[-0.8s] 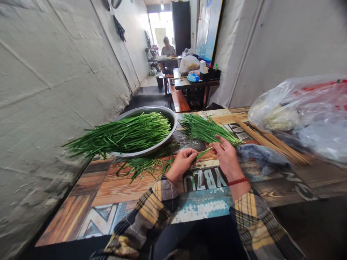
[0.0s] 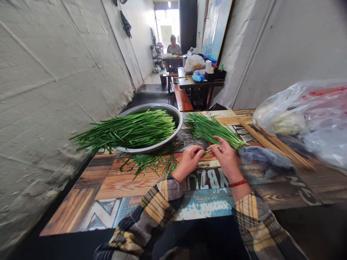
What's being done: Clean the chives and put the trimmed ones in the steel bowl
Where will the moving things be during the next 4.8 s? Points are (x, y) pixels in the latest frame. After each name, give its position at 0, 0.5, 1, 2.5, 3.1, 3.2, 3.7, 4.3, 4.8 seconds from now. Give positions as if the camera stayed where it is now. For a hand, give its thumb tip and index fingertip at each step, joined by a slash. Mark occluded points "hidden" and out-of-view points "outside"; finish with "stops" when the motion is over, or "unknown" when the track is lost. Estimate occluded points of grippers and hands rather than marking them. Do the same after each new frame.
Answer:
small bunch of chives: (205, 152) (210, 153) (210, 154) (214, 153) (210, 152) (211, 152) (217, 151) (224, 148) (227, 145)
left hand: (203, 150)/(205, 152) (184, 139)/(187, 139) (184, 139)/(187, 140) (214, 163)/(205, 168) (203, 160)/(200, 162) (199, 158)/(198, 160) (202, 158)/(200, 161) (179, 156)/(177, 147) (199, 201)/(202, 177)
right hand: (212, 146)/(214, 138) (227, 143)/(229, 141) (229, 142)/(230, 142) (236, 140)/(234, 140) (238, 139)/(234, 142) (241, 140)/(237, 143) (249, 141)/(246, 144) (254, 140)/(247, 143) (252, 142)/(247, 145)

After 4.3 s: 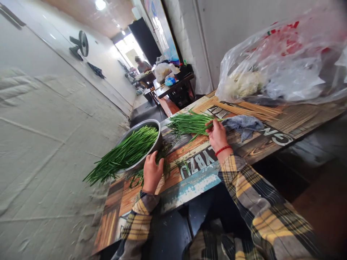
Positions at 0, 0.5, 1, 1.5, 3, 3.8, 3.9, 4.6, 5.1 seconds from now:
small bunch of chives: (196, 136) (199, 132) (186, 146) (183, 143) (179, 152) (178, 147) (181, 150) stops
left hand: (164, 159)/(161, 153) (190, 186)/(189, 166) (181, 142)/(185, 143) (187, 145)/(186, 151) (182, 150)/(185, 152) (180, 149)/(183, 144) (184, 151)/(187, 144) (181, 150)/(183, 151) (184, 150)/(184, 155)
right hand: (214, 118)/(211, 123) (215, 120)/(213, 124) (191, 134)/(188, 137) (184, 140)/(185, 144) (202, 128)/(205, 132) (185, 144)/(189, 143) (182, 145)/(188, 145) (186, 144)/(186, 142) (186, 141)/(188, 143)

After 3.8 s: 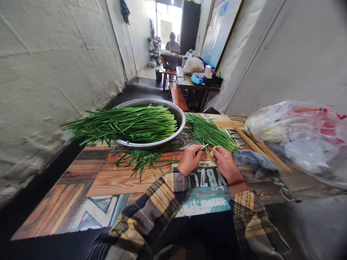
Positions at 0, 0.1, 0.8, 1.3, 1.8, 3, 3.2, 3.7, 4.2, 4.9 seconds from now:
small bunch of chives: (200, 149) (202, 153) (199, 151) (202, 152) (200, 151) (195, 145) (193, 145) (198, 150) (199, 150) (201, 152)
left hand: (202, 152)/(206, 149) (204, 156)/(210, 152) (199, 153)/(199, 155) (203, 155)/(200, 160) (200, 154)/(199, 157) (197, 147)/(197, 150) (195, 144)/(197, 146) (200, 153)/(199, 156) (200, 151)/(197, 157) (200, 153)/(201, 154)
right hand: (213, 151)/(213, 152) (213, 152)/(213, 154) (211, 151)/(209, 149) (212, 149)/(209, 150) (207, 152)/(205, 155) (214, 152)/(213, 152) (212, 151)/(209, 152) (212, 151)/(208, 153) (217, 148)/(214, 150) (217, 148)/(212, 150)

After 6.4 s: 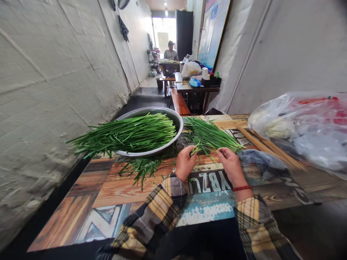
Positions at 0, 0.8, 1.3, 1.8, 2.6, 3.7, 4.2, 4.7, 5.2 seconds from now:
small bunch of chives: (194, 151) (197, 152) (197, 151) (196, 153) (198, 153) (193, 146) (194, 145) (197, 150) (206, 159)
left hand: (196, 152)/(198, 151) (200, 154)/(196, 161) (197, 153)/(198, 158) (199, 153)/(201, 153) (200, 155)/(199, 160) (194, 147)/(197, 149) (195, 147)/(197, 151) (199, 151)/(201, 150) (206, 161)/(208, 158)
right hand: (216, 151)/(216, 152) (210, 155)/(208, 153) (221, 150)/(218, 151) (211, 155)/(209, 157) (212, 153)/(210, 154) (224, 152)/(223, 151) (225, 152)/(225, 153) (213, 153)/(212, 158) (210, 156)/(206, 157)

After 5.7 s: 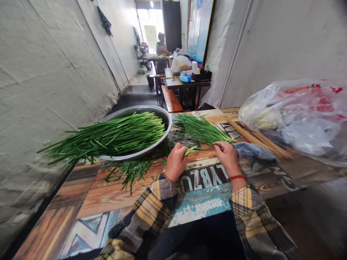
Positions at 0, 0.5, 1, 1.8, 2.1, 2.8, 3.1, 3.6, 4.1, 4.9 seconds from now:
left hand: (185, 153)/(190, 154) (187, 151)/(190, 154) (193, 154)/(190, 161) (191, 155)/(189, 161) (191, 155)/(190, 161) (187, 155)/(190, 158) (187, 154)/(190, 157) (185, 151)/(189, 154) (192, 156)/(194, 147) (194, 155)/(190, 161)
right hand: (217, 145)/(214, 145) (207, 151)/(206, 153) (202, 152)/(199, 153) (211, 145)/(208, 149) (202, 151)/(200, 153) (224, 140)/(219, 144) (221, 148)/(221, 149) (209, 149)/(208, 150) (200, 154)/(197, 156) (201, 152)/(199, 152)

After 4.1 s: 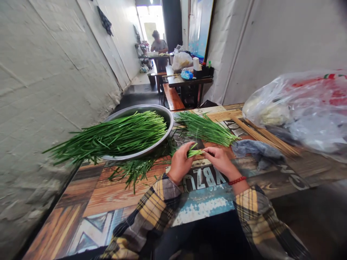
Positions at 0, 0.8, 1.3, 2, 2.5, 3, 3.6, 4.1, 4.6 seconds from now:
small bunch of chives: (193, 153) (193, 152) (190, 150) (187, 147) (192, 150) (196, 155) (189, 148) stops
left hand: (194, 154)/(196, 145) (196, 154)/(192, 160) (187, 151)/(190, 154) (189, 149)/(188, 153) (192, 152)/(196, 150) (192, 157)/(196, 159) (190, 151)/(191, 155) (189, 147)/(190, 152) (190, 149)/(193, 150)
right hand: (203, 153)/(199, 154) (204, 151)/(202, 150) (209, 146)/(206, 148) (223, 147)/(221, 145) (204, 152)/(202, 151) (207, 148)/(205, 148) (212, 149)/(211, 150) (206, 153)/(208, 155) (206, 149)/(206, 154)

